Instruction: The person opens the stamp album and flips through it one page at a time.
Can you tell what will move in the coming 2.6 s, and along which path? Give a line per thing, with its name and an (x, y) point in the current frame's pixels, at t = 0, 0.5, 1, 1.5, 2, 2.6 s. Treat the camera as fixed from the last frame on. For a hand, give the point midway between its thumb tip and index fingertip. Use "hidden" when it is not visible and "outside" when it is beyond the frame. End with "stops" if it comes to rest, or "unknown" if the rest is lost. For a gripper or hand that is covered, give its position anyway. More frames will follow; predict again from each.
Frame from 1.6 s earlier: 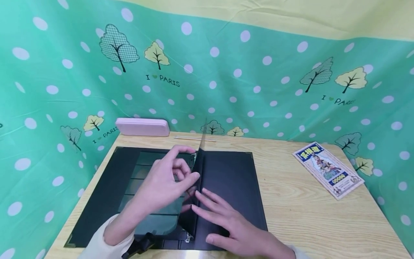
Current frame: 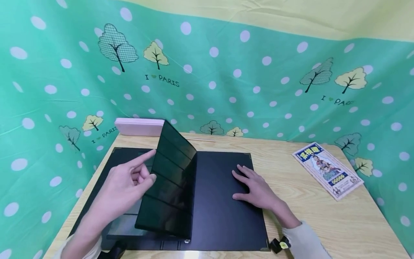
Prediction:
black stamp album page with clear pockets: (168, 183) (160, 184) (149, 188) (151, 194) (153, 195) (155, 195)
left hand: (152, 164) (138, 162) (115, 180) (117, 192) (120, 194) (122, 193)

